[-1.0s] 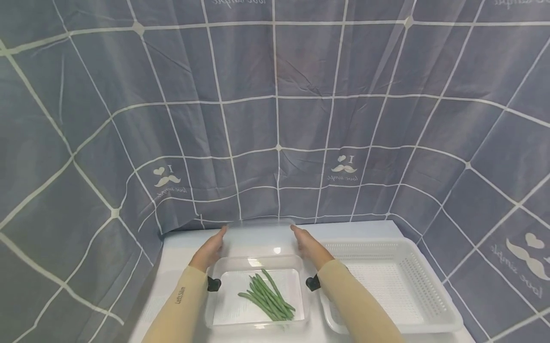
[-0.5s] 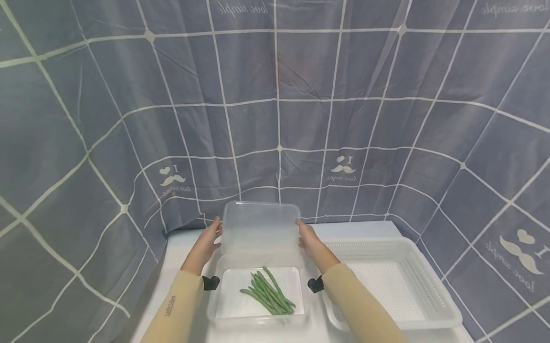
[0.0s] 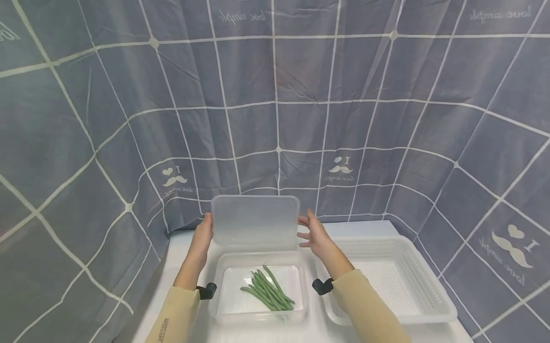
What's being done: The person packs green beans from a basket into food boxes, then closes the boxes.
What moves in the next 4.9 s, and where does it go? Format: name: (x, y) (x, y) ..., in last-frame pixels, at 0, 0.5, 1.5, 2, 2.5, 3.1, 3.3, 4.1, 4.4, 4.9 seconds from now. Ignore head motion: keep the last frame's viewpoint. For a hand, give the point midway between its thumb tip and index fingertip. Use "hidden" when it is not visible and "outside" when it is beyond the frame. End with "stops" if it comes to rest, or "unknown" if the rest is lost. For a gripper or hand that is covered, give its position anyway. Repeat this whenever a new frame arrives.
translucent plastic food box lid: (255, 222) (259, 224) (256, 228) (255, 246) (252, 265) (258, 275) (259, 277) stops
left hand: (205, 214) (201, 222) (202, 231) (203, 251) (198, 255) (206, 262) (207, 264) (211, 272) (211, 271) (218, 251)
right hand: (301, 216) (303, 218) (301, 230) (299, 236) (299, 253) (299, 269) (298, 271) (301, 275) (302, 276) (292, 256)

